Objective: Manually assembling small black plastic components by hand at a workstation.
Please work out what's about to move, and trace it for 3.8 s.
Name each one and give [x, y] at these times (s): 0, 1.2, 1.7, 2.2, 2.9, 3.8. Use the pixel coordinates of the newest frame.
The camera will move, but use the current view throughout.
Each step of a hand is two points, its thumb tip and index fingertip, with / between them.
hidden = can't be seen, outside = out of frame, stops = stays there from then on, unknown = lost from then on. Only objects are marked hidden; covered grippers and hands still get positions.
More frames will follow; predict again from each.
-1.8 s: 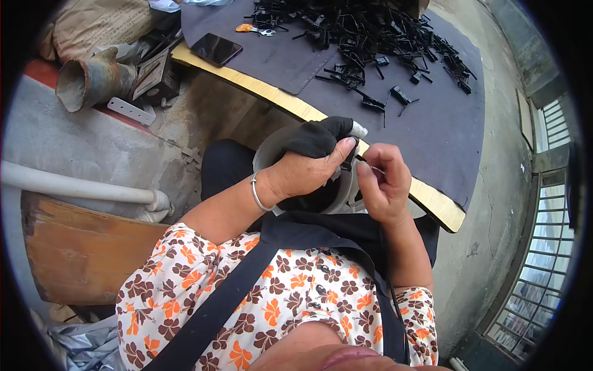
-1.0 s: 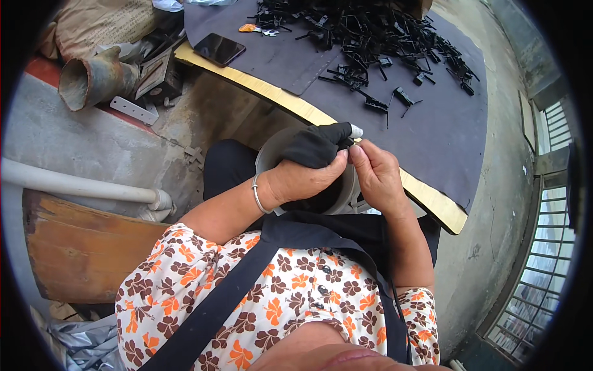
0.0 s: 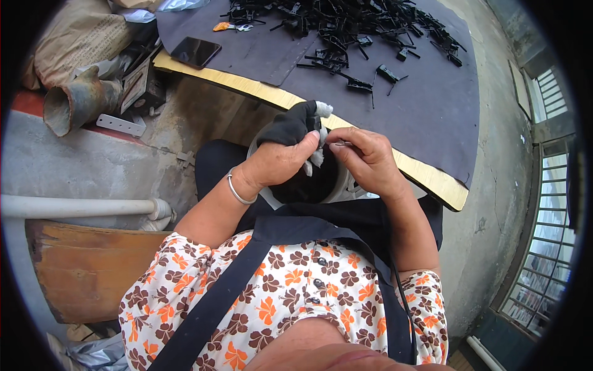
small thin metal blade tool: [341, 144] [383, 98] [367, 138] [353, 152] [344, 131] [345, 132]
small black plastic part: [359, 85] [359, 85] [357, 147] [336, 130] [337, 133] [330, 131]
left hand: [318, 135]/[328, 124] [310, 156]/[316, 137] [330, 166]/[352, 151] [333, 137]/[343, 120] [332, 144]/[339, 129] [330, 142]/[340, 128]
right hand: [334, 146]/[332, 137] [377, 104]/[389, 103] [356, 142]/[365, 149] [333, 146]/[347, 147] [336, 133]/[340, 145] [340, 138]/[351, 145]

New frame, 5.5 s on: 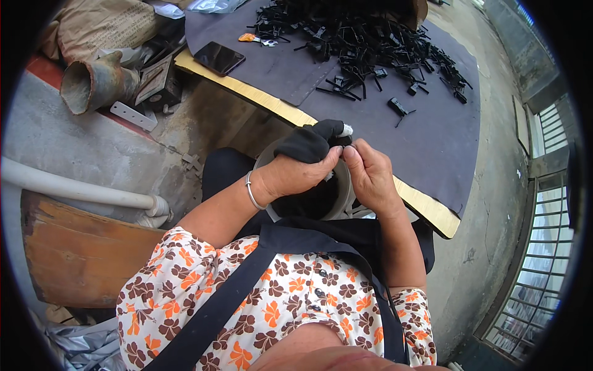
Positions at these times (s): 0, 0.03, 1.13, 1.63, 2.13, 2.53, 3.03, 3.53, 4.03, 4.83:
small thin metal blade tool: [352, 146] [352, 145] [365, 150] [345, 146] [340, 147] [365, 100] [359, 112] [364, 130] [353, 132] [354, 146]
small black plastic part: [341, 142] [341, 142] [343, 147] [335, 144] [329, 144] hidden hidden hidden hidden hidden
small black plastic part: [341, 90] [341, 90] [341, 90] [341, 90] [341, 90] [341, 90] [349, 101] [353, 130] [341, 134] [325, 115]
left hand: [339, 151]/[345, 134] [339, 149]/[345, 133] [339, 158]/[347, 143] [335, 153]/[343, 139] [328, 159]/[336, 144] [326, 137]/[332, 121] [334, 116]/[327, 112] [345, 139]/[348, 132] [346, 140]/[349, 129] [332, 127]/[333, 108]
right hand: [349, 146]/[355, 155] [347, 146]/[353, 156] [345, 157]/[357, 150] [336, 149]/[339, 162] [330, 151]/[334, 164] [362, 105]/[370, 103] [361, 117]/[365, 116] [349, 129]/[356, 132] [349, 134]/[353, 149] [348, 149]/[348, 143]

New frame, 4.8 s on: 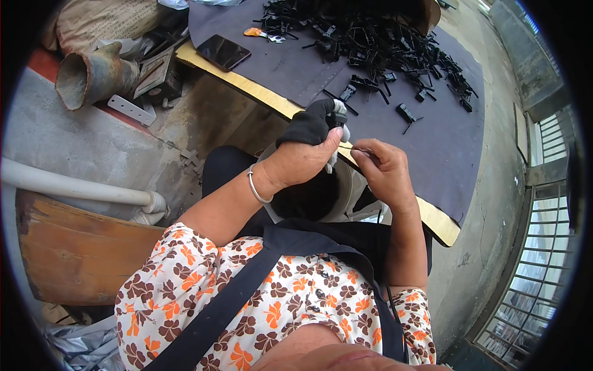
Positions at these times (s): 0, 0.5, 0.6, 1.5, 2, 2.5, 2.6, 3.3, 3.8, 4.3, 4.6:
small thin metal blade tool: [361, 151] [354, 144] [350, 142] [363, 122] [363, 149] [352, 145] [355, 144] [353, 157] [360, 163] [351, 150] [362, 141]
small black plastic part: [337, 120] [345, 139] [344, 140] hidden hidden hidden hidden hidden hidden hidden hidden
small black plastic part: [347, 93] [347, 93] [347, 93] [347, 93] [350, 144] [345, 144] [348, 145] [334, 129] [341, 142] [346, 146] hidden
left hand: [343, 132]/[344, 113] [343, 148]/[351, 133] [344, 150]/[351, 135] [311, 127]/[321, 122] [342, 153]/[350, 135] [336, 149]/[351, 130] [338, 151]/[352, 134] [334, 140]/[341, 118] [334, 142]/[347, 123] [340, 155]/[351, 141] [333, 161]/[341, 147]
right hand: [355, 154]/[356, 148] [352, 147]/[355, 158] [347, 146]/[349, 160] [354, 126]/[358, 121] [346, 145]/[357, 150] [346, 146]/[351, 158] [346, 146]/[350, 160] [351, 163]/[351, 156] [351, 170]/[350, 166] [346, 152]/[350, 165] [363, 139]/[369, 148]

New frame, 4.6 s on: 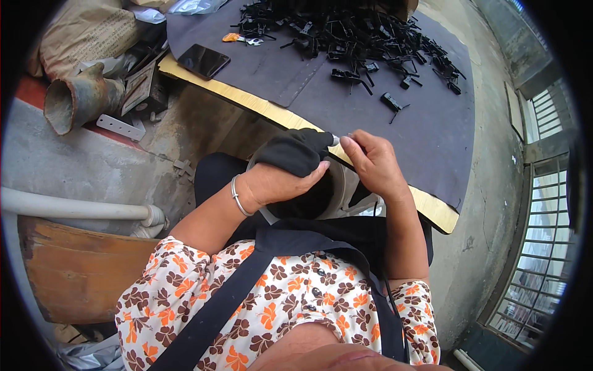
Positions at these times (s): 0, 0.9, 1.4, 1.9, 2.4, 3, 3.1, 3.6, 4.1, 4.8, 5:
small thin metal blade tool: [350, 136] [362, 147] [350, 142] [347, 146] [355, 150] [339, 148] [350, 142] [361, 102] [349, 129] [324, 181] [322, 187]
small black plastic part: [391, 103] [344, 137] [341, 143] [323, 125] [333, 147] [330, 147] hidden hidden hidden hidden hidden
small black plastic part: [352, 78] [352, 78] [352, 78] [352, 78] [352, 78] [352, 78] [352, 78] [359, 105] [342, 163] [328, 154] [328, 153]
small black plastic part: [341, 75] [341, 75] [341, 75] [341, 75] [341, 75] [341, 75] [341, 75] [347, 107] [344, 113] stops
left hand: [322, 160]/[328, 144] [337, 147]/[342, 124] [337, 148]/[347, 130] [330, 134]/[337, 108] [332, 156]/[344, 137] [330, 161]/[334, 144] [320, 157]/[322, 139] [309, 152]/[312, 144] [341, 157]/[351, 139] [333, 135]/[328, 144] [337, 139]/[332, 146]
right hand: [351, 134]/[358, 143] [341, 145]/[353, 149] [343, 145]/[348, 155] [339, 151]/[339, 150] [335, 159]/[345, 154] [333, 150]/[337, 162] [349, 140]/[355, 147] [357, 112]/[360, 99] [348, 148]/[344, 170] [330, 176]/[328, 166] [327, 175]/[325, 168]

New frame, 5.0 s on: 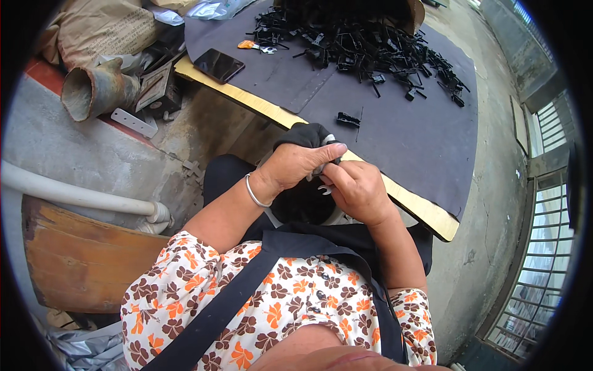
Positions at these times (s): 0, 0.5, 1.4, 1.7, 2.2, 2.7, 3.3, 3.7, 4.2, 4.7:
small thin metal blade tool: [325, 189] [347, 176] [348, 156] [351, 153] [350, 144] [350, 159] [344, 154] [344, 147] [360, 147] [375, 158]
small black plastic part: [332, 156] [344, 149] [339, 148] [342, 149] [337, 147] [331, 129] [333, 148] hidden hidden hidden
small black plastic part: [348, 120] [348, 120] [348, 120] [348, 120] [348, 120] [348, 120] [348, 120] [348, 120] [334, 136] [351, 179]
left hand: [340, 144]/[335, 151] [340, 154]/[347, 147] [340, 160]/[342, 145] [343, 161]/[347, 145] [339, 155]/[342, 137] [334, 145]/[336, 132] [333, 160]/[340, 147] [321, 166]/[324, 150] [337, 144]/[333, 130] [344, 186]/[353, 171]
right hand: [330, 178]/[328, 171] [331, 168]/[338, 170] [347, 153]/[349, 162] [344, 154]/[349, 165] [344, 148]/[343, 163] [344, 162]/[345, 156] [343, 156]/[348, 165] [344, 146]/[352, 151] [360, 144]/[364, 142] [362, 160]/[359, 165]

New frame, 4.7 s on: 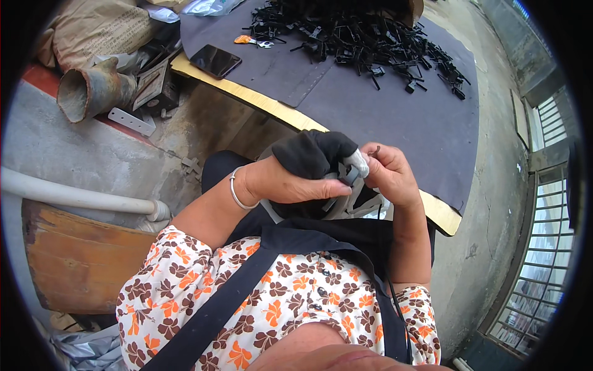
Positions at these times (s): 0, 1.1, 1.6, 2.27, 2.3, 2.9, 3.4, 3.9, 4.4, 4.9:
small thin metal blade tool: [375, 151] [352, 143] [342, 154] [343, 150] [342, 150] [410, 120] [445, 65] [407, 41] [418, 81] [413, 130]
small black plastic part: [351, 173] [345, 147] [324, 122] [335, 146] [334, 146] hidden hidden hidden hidden hidden
bunch of black plastic parts: [367, 49] [367, 49] [367, 49] [367, 49] [367, 49] [367, 49] [367, 49] [367, 59] [365, 89] [375, 85]
left hand: [344, 181]/[353, 165] [335, 154]/[346, 138] [324, 131]/[332, 116] [331, 155]/[339, 142] [333, 156]/[338, 144] [293, 118]/[297, 100] [314, 97]/[314, 78] [356, 31]/[342, 27] [359, 64]/[355, 60] [357, 98]/[362, 69]
right hand: [362, 154]/[359, 159] [343, 145]/[340, 157] [342, 156]/[342, 150] [338, 154]/[341, 166] [336, 154]/[340, 166] [404, 120]/[400, 134] [438, 61]/[436, 69] [402, 39]/[400, 44] [410, 81]/[409, 87] [408, 131]/[414, 131]

